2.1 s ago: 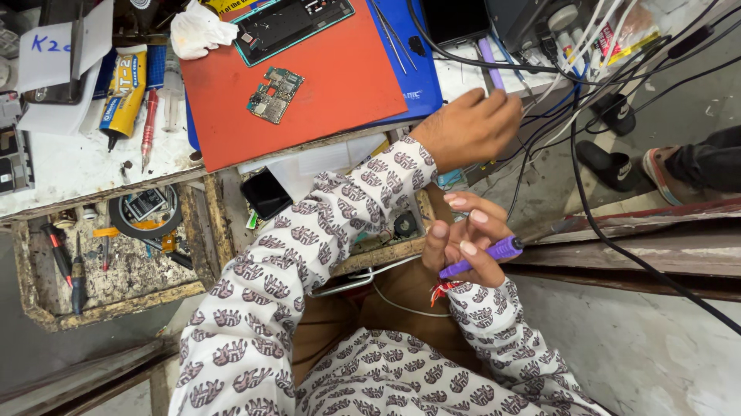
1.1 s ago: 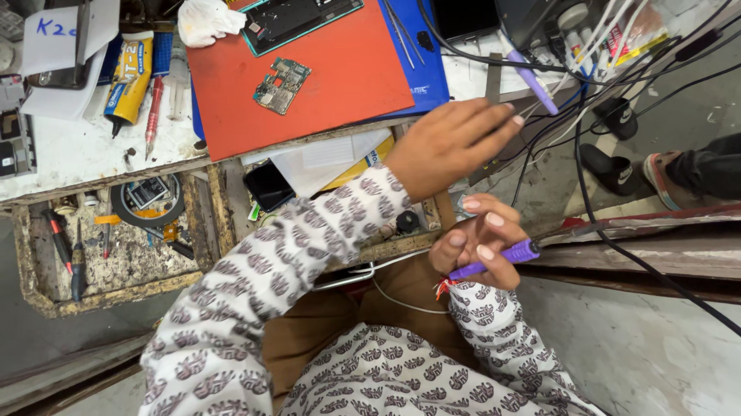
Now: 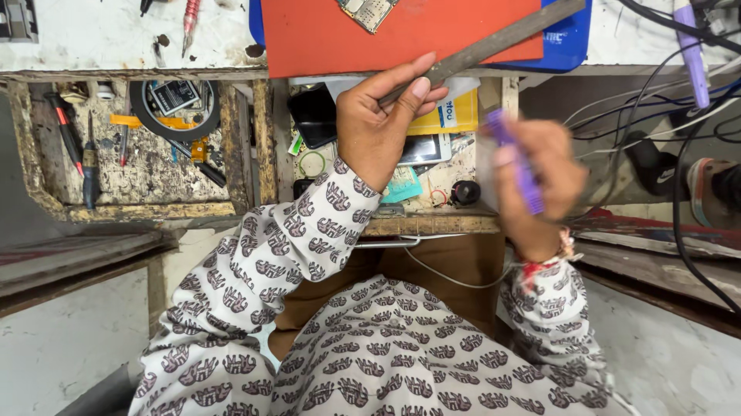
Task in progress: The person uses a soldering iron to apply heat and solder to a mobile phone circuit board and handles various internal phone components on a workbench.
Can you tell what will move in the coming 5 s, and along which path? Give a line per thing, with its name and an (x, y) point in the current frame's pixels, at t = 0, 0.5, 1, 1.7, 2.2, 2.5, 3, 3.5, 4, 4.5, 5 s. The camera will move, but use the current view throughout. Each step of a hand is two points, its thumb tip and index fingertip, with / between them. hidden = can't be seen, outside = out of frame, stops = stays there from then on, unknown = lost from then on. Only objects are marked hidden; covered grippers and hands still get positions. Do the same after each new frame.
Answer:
purple soldering iron: (511, 150) (551, 121) (503, 146) (555, 118) (511, 145) (547, 116) (558, 111) (549, 122) (520, 147) (610, 177) (628, 206)
flat metal file: (486, 47) (475, 50) (473, 54) (471, 54) (474, 54) (471, 50) (470, 49) (474, 48) (485, 50) (505, 57) (632, 56)
left hand: (422, 83)/(428, 58) (424, 83)/(431, 58) (421, 83)/(429, 59) (423, 85)/(429, 59) (423, 85)/(429, 61) (423, 83)/(431, 58) (421, 83)/(428, 58) (422, 82)/(430, 56) (426, 85)/(433, 59) (452, 98)/(453, 67) (561, 121)/(598, 85)
right hand: (522, 135)/(529, 106) (525, 129)/(526, 121) (521, 134)/(531, 127) (512, 130)/(511, 121) (541, 114)/(542, 103) (529, 121)/(530, 107) (511, 129)/(507, 121) (524, 126)/(524, 110) (548, 118)/(557, 107) (636, 186)/(628, 165) (657, 221)/(650, 200)

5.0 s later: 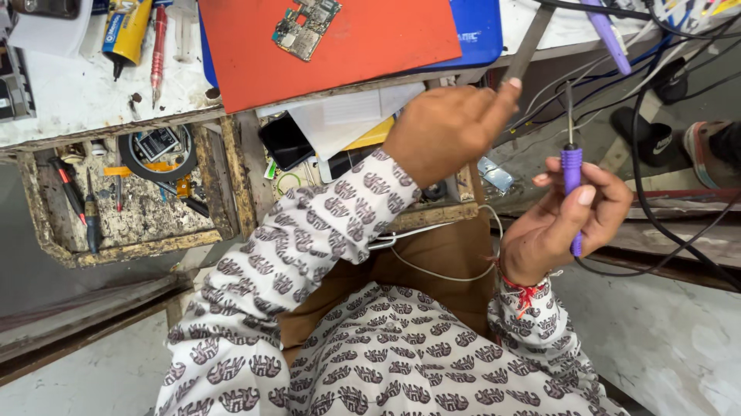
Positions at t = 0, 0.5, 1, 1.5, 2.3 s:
purple soldering iron: (572, 183) (620, 212) (620, 217) (618, 216) (538, 175)
flat metal file: (527, 50) (545, 59) (549, 41) outside outside
left hand: (494, 116)/(516, 79) (511, 131)/(545, 110) (515, 116)/(546, 95) (553, 77)/(558, 11) (426, 53)/(407, 49)
right hand: (598, 192)/(592, 173) (637, 236)/(641, 213) (640, 239)/(643, 217) (635, 239)/(642, 217) (532, 165)/(561, 146)

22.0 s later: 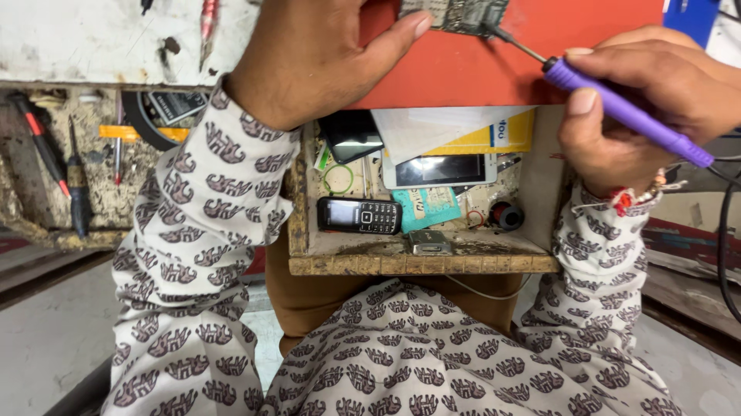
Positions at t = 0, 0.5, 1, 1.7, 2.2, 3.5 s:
purple soldering iron: hidden (622, 91) (621, 93) (622, 93) (624, 94) outside

